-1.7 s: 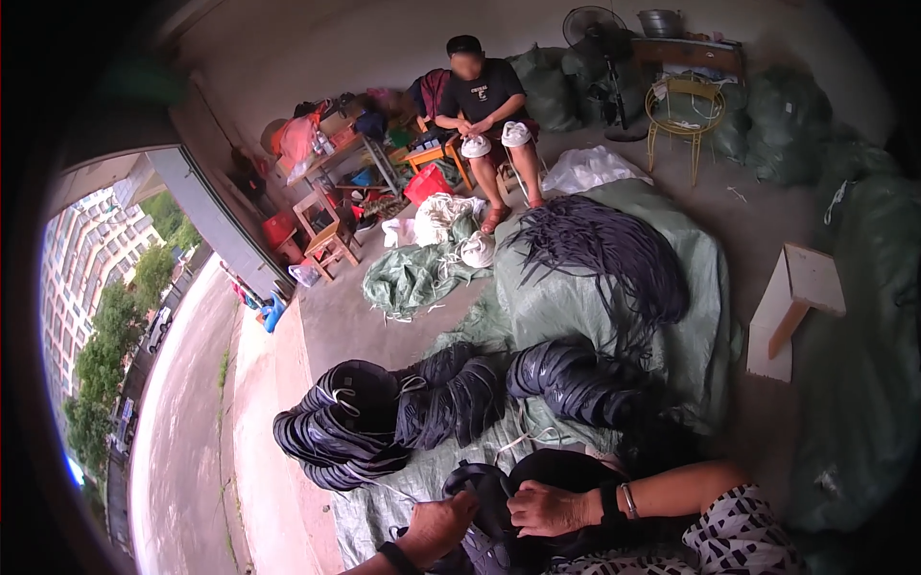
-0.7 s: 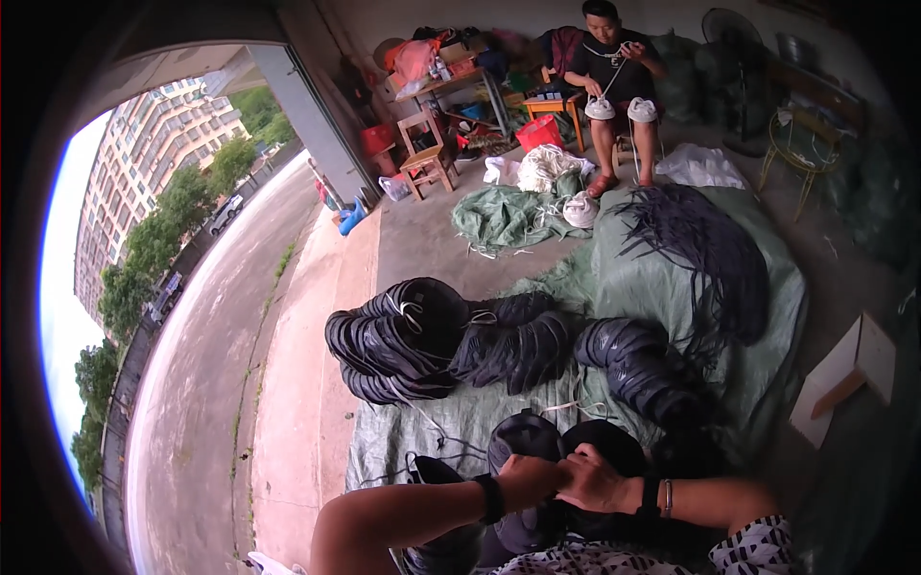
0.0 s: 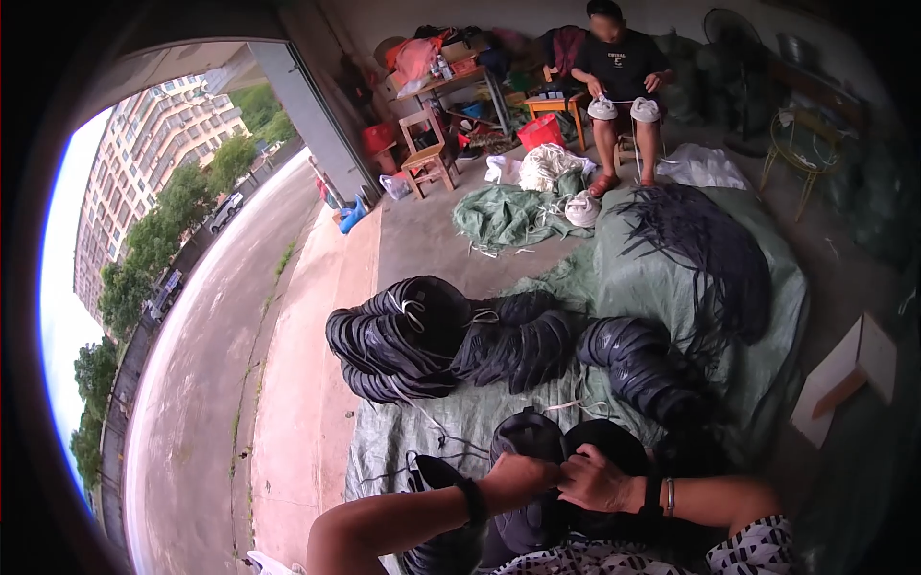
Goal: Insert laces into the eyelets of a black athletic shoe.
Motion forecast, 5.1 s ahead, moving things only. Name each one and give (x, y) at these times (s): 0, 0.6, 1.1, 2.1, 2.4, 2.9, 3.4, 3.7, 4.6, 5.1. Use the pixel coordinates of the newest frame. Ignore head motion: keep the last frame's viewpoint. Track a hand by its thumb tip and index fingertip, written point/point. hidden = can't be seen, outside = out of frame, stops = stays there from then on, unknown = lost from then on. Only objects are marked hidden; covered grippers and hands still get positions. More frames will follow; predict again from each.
black athletic shoe upper: (528, 463) (532, 460) (534, 482) (536, 472) (536, 475) (538, 473) (537, 469) (536, 460) (540, 450) (537, 448)
dark flat shoelace: hidden hidden (545, 458) (562, 511) (572, 503) (539, 486) (538, 489) (534, 483) hidden hidden
left hand: (549, 482)/(546, 479) (553, 485)/(550, 484) (536, 457)/(535, 450) (523, 499)/(525, 504) (526, 505)/(524, 508) (532, 500)/(529, 505) (537, 501)/(529, 501) (537, 495)/(528, 475) (536, 499)/(538, 482) (540, 497)/(536, 485)
right hand: (564, 497)/(568, 488) (570, 487)/(571, 484) (559, 482)/(561, 471) (575, 479)/(576, 493) (586, 496)/(586, 501) (540, 477)/(551, 495) (538, 483)/(548, 500) (537, 490)/(548, 495) (546, 491)/(545, 485) (548, 490)/(552, 482)

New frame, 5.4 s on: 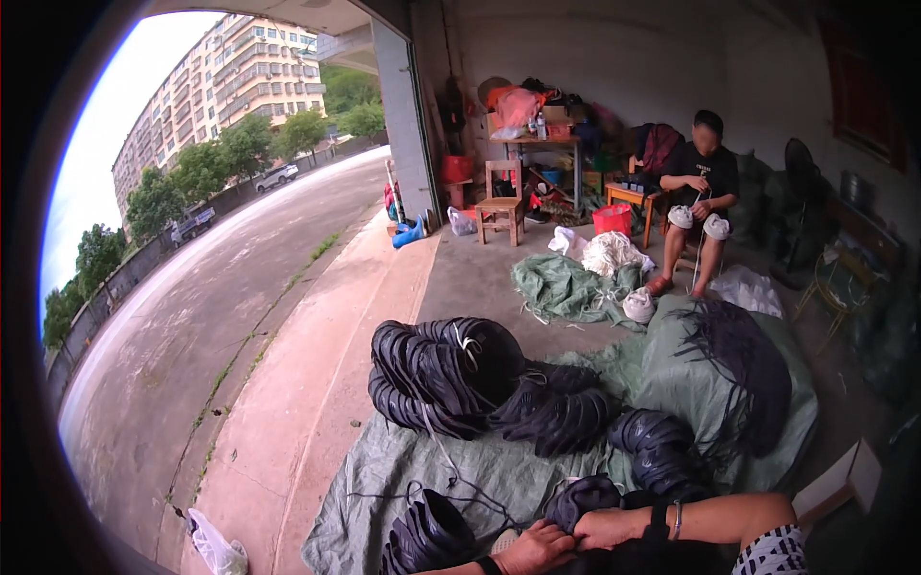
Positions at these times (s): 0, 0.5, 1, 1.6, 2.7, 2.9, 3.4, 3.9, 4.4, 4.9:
black athletic shoe upper: (583, 509) (587, 516) (587, 528) stops
dark flat shoelace: hidden (603, 482) (594, 489) (595, 494) (740, 468) (741, 465) (643, 513) (605, 526) (603, 524) (593, 538)
left hand: (572, 555)/(571, 544) (583, 535)/(581, 516) (585, 502)/(592, 502) (594, 500)/(597, 502) (575, 561)/(573, 510) (630, 514)/(640, 492) (645, 516)/(644, 522) (553, 563)/(552, 547) (547, 562)/(555, 552) (561, 554)/(570, 546)
right hand: (580, 550)/(587, 550) (616, 478)/(612, 471) (602, 478)/(591, 484) (609, 484)/(589, 487) (822, 190)/(815, 196) (846, 194)/(839, 199) (734, 401)/(722, 394) (621, 546)/(614, 554) (600, 553)/(604, 552) (592, 558)/(599, 558)

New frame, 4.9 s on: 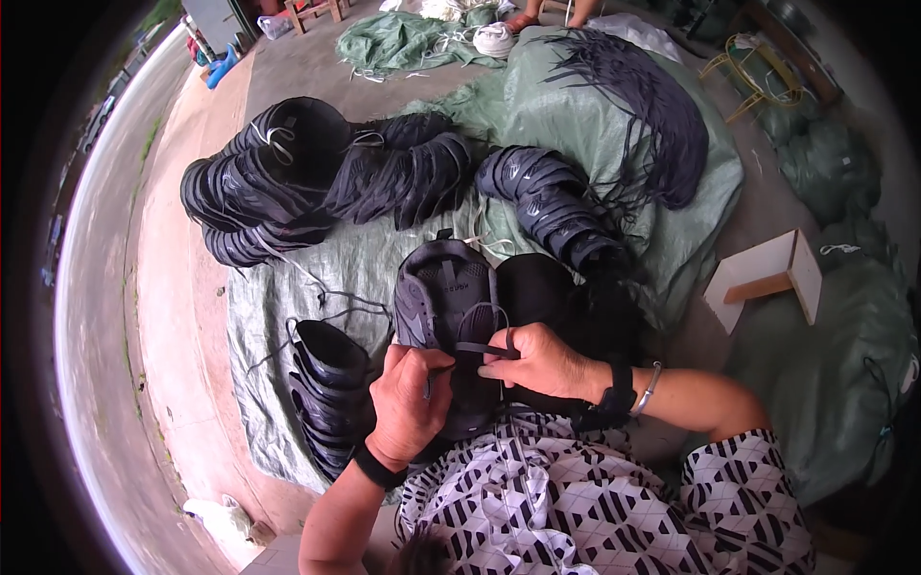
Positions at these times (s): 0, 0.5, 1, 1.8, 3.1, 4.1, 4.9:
dark flat shoelace: (475, 342) (491, 311) (463, 291) (468, 340) (446, 352) (432, 301) (493, 248)
left hand: (440, 376)/(445, 365) (443, 377)/(441, 357) (428, 392)/(445, 361) (473, 426)/(454, 394) (440, 372)/(439, 369) (474, 417)/(480, 408) (439, 348)/(439, 332)
right hand: (485, 371)/(496, 368) (514, 350)/(522, 353) (489, 200)/(499, 234) (485, 357)/(494, 338) (475, 343)/(475, 343) (425, 214)/(467, 262) (494, 303)/(537, 257)

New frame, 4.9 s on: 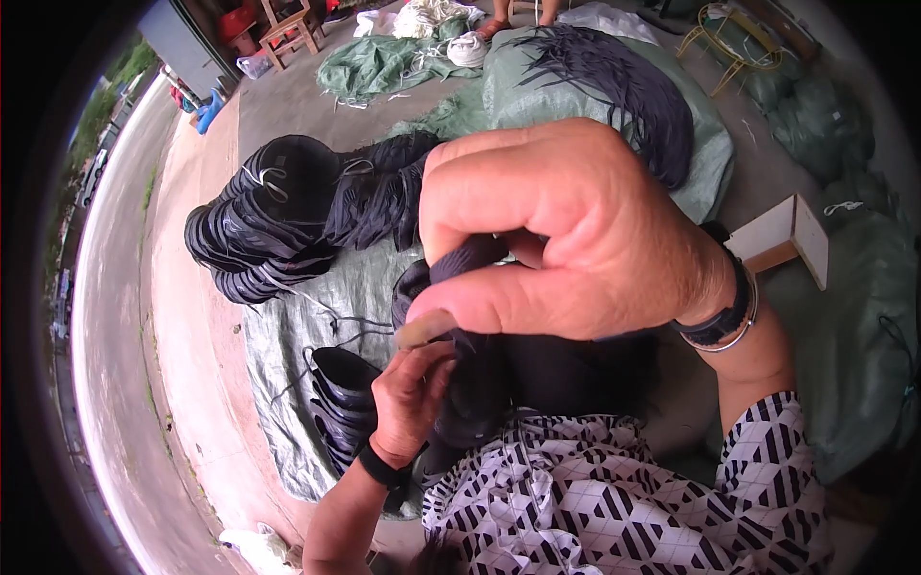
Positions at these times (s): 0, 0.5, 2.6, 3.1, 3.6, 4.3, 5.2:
dark flat shoelace: (463, 262) (517, 320) (448, 367) (456, 367) (463, 371) (460, 364) (460, 362)
left hand: (437, 361)/(436, 346) (447, 356)/(451, 356) (137, 478)/(136, 471) (341, 364)/(352, 360) (423, 387)/(421, 402) (427, 381)/(422, 396) (429, 365)/(423, 379)
right hand: (434, 318)/(469, 271) (562, 294)/(601, 273) (823, 249)/(815, 243) (696, 241)/(691, 225) (505, 366)/(511, 361) (501, 350)/(513, 350) (504, 357)/(505, 353)

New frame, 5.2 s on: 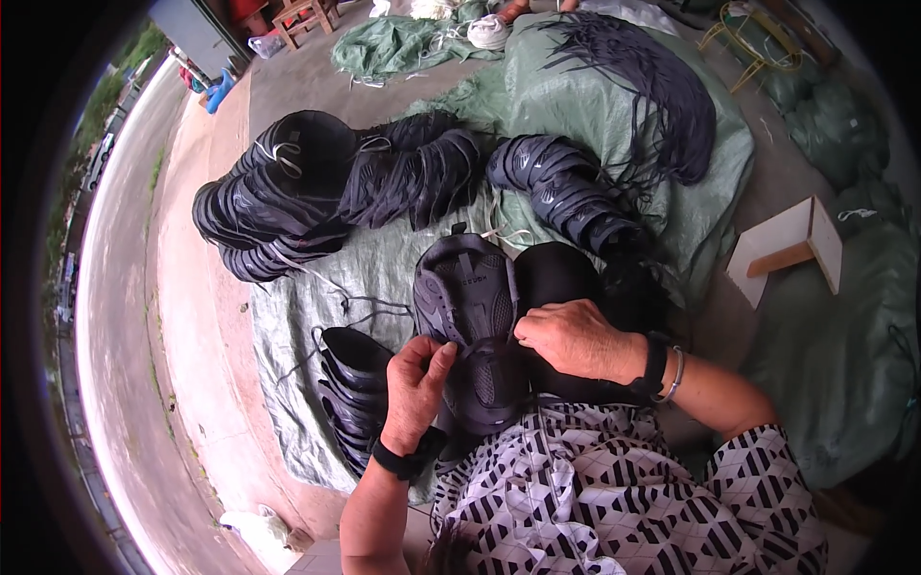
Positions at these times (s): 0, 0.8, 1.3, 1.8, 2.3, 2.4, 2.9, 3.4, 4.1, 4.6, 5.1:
black athletic shoe upper: (471, 333) (471, 316) (465, 319) (452, 314) (455, 324) (460, 330) (463, 336) (465, 338) (475, 335) (484, 330) (484, 330)
dark flat shoelace: (484, 346) hidden hidden hidden hidden hidden (471, 339) (499, 342) (498, 327) (501, 317) (475, 343)
left hand: (451, 349)/(444, 363) (460, 345)/(458, 336) (485, 298)/(483, 292) (505, 330)/(490, 329) (463, 315)/(459, 307) (437, 308)/(433, 302) (146, 382)/(150, 379) (456, 379)/(459, 361) (456, 357)/(449, 349) (446, 351)/(431, 341) (428, 349)/(417, 353)
right hand: (529, 343)/(531, 338) (527, 343)/(517, 331) (524, 342)/(517, 332) (527, 332)/(532, 329) (465, 361)/(466, 357) (458, 354)/(466, 368) (823, 189)/(819, 189) (558, 315)/(548, 307) (536, 268)/(533, 282) (589, 230)/(581, 236) (513, 354)/(516, 345)

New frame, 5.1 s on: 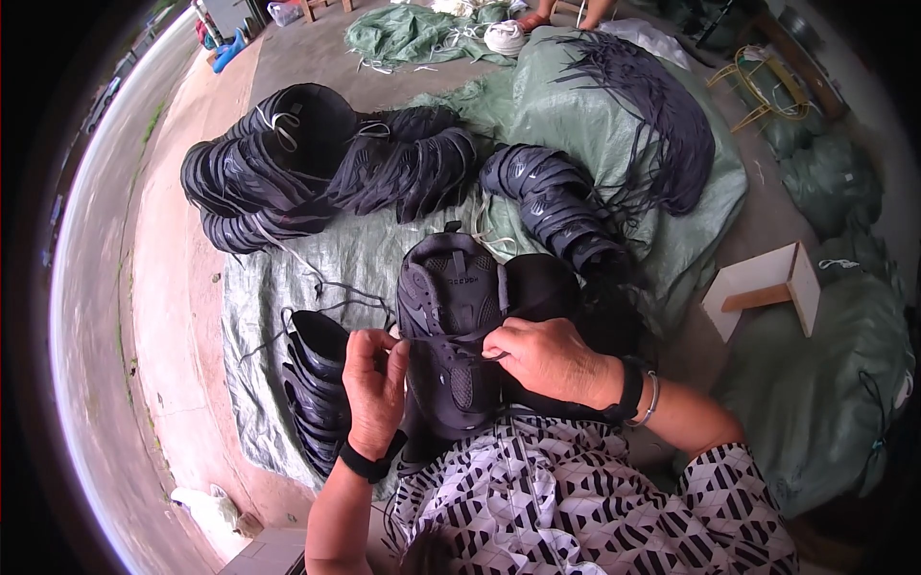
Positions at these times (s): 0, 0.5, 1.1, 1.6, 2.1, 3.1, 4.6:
black athletic shoe upper: (453, 333) (455, 333) (457, 333) (458, 334) (446, 332) (417, 324) (417, 332)
dark flat shoelace: (453, 345) (452, 339) (460, 344) (436, 334) (476, 334) (455, 333) (451, 353)
left hand: (404, 345)/(392, 349) (395, 326)/(395, 318) (362, 306)/(358, 301) (268, 304)/(272, 289) (443, 357)/(448, 340) (425, 341)/(432, 334) (382, 336)/(387, 323)
right hand: (491, 360)/(494, 352) (497, 348)/(506, 343) (519, 340)/(516, 329) (505, 354)/(509, 349) (506, 323)/(509, 315) (492, 326)/(502, 317) (503, 332)/(510, 333)

